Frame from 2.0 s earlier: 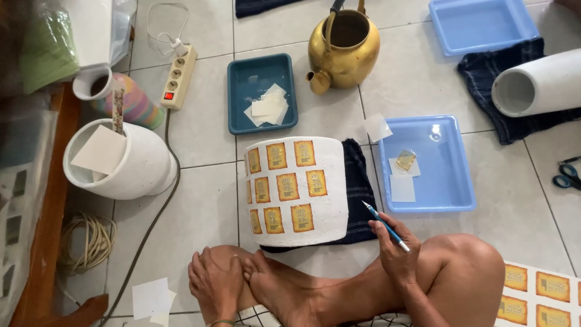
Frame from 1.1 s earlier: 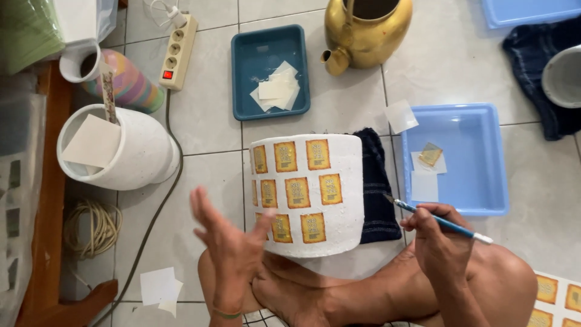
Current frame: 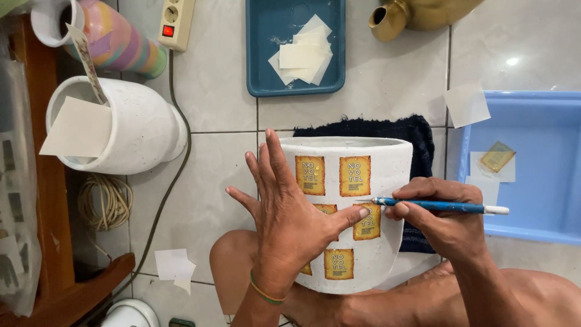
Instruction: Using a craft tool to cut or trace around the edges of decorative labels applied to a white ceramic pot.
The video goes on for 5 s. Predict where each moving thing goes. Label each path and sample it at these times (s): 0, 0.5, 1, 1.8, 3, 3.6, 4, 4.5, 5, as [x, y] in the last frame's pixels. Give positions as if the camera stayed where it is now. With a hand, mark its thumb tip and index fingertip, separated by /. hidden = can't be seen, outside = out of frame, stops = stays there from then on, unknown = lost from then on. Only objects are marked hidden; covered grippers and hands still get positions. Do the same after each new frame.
blue craft knife: [434, 205] [435, 209] [431, 212] [429, 211] [438, 208] [442, 207] [445, 205] [450, 204] [449, 203]
right hand: [395, 207]/[395, 196] [387, 212]/[390, 200] [384, 211]/[388, 203] [383, 210]/[387, 203] [394, 207]/[397, 203] [397, 204]/[398, 200] [402, 203]/[403, 201] [410, 201]/[409, 199] [413, 200]/[411, 199]

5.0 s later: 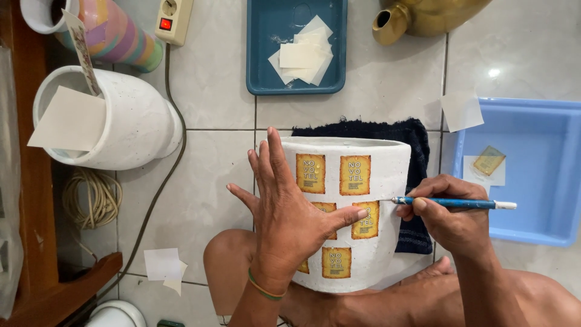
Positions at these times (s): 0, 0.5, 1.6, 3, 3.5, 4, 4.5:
blue craft knife: [448, 203] [473, 211] [419, 257] [434, 252] [454, 254] [452, 298] [417, 267]
white ceramic pot with yellow labels: [335, 213] [335, 221] [329, 233] [330, 224] [330, 226] [338, 236] [350, 225]
left hand: [365, 212]/[268, 129] [366, 213]/[264, 131] [242, 266]/[195, 246] [358, 225]/[266, 162] [359, 226]/[266, 166] [366, 227]/[273, 163] [377, 203]/[294, 141]
right hand: [413, 199]/[411, 198] [436, 205]/[431, 201] [383, 240]/[390, 229] [405, 227]/[403, 224] [427, 228]/[426, 226] [420, 269]/[434, 261] [402, 245]/[404, 238]

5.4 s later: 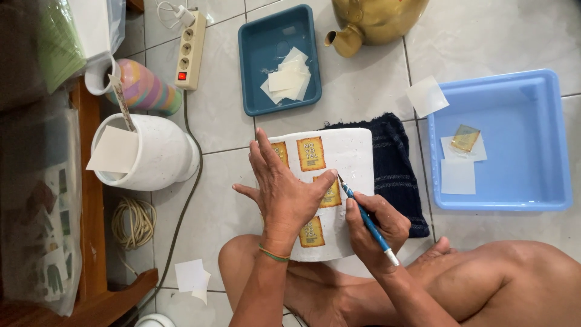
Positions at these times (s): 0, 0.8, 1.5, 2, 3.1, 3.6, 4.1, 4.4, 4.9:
blue craft knife: [368, 220] [364, 223] [364, 227] [367, 229] [370, 226] [369, 225] [377, 231] [372, 230] [368, 226]
right hand: [351, 200]/[354, 197] [349, 203]/[352, 202] [350, 208]/[352, 208] [352, 210]/[355, 207] [354, 209]/[358, 201] [354, 209]/[357, 202] [360, 212]/[366, 204] [355, 212]/[361, 205] [353, 208]/[357, 202]

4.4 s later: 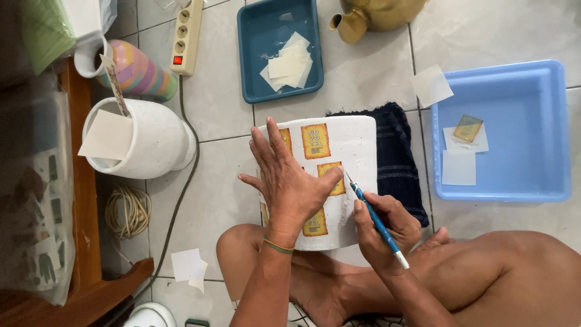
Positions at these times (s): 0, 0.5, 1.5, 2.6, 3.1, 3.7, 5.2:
blue craft knife: [377, 221] [373, 217] [370, 226] [370, 237] [370, 247] [382, 266] [378, 225]
right hand: [360, 202]/[365, 195] [358, 198]/[362, 192] [356, 205]/[357, 202] [357, 217]/[359, 213] [357, 227]/[361, 223] [365, 243]/[366, 241] [362, 205]/[366, 196]

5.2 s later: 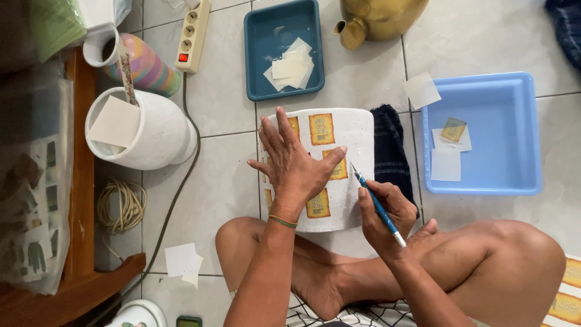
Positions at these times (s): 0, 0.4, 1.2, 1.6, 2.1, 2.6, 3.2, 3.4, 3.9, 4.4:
blue craft knife: [379, 206] [382, 200] [383, 213] [385, 188] [397, 193] [408, 214] [398, 187] [389, 184] [382, 206] [371, 221]
white ceramic pot with yellow labels: [317, 170] [317, 170] [317, 169] [317, 168] [317, 171] [314, 170] [314, 162] [314, 160] stops
left hand: [348, 151]/[275, 109] [343, 138]/[276, 109] [339, 133]/[276, 109] [339, 133]/[276, 109] [334, 132]/[273, 110] [332, 187]/[251, 145] [337, 182]/[257, 149] [332, 182]/[258, 149] [331, 181]/[257, 149] [321, 179]/[258, 151]
right hand: [364, 189]/[368, 181] [369, 183]/[372, 176] [368, 199]/[372, 191] [371, 173]/[375, 165] [384, 178]/[385, 171] [380, 198]/[379, 193] [369, 178]/[369, 181] [359, 178]/[361, 180] [352, 193]/[362, 186] [349, 201]/[355, 201]

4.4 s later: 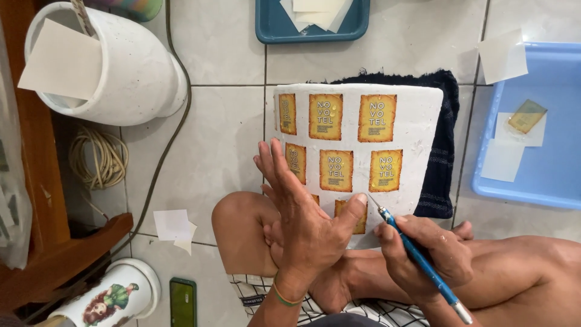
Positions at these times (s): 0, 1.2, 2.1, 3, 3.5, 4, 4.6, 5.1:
blue craft knife: [421, 260] [422, 257] [435, 252] [455, 227] [455, 222] [456, 212] [460, 211] [462, 210]
right hand: [392, 226]/[401, 225] [395, 224]/[402, 221] [396, 217]/[405, 219] [407, 204]/[409, 202] [404, 202]/[406, 201] [406, 198]/[409, 197] [411, 199]/[414, 197] [414, 197]/[417, 196]

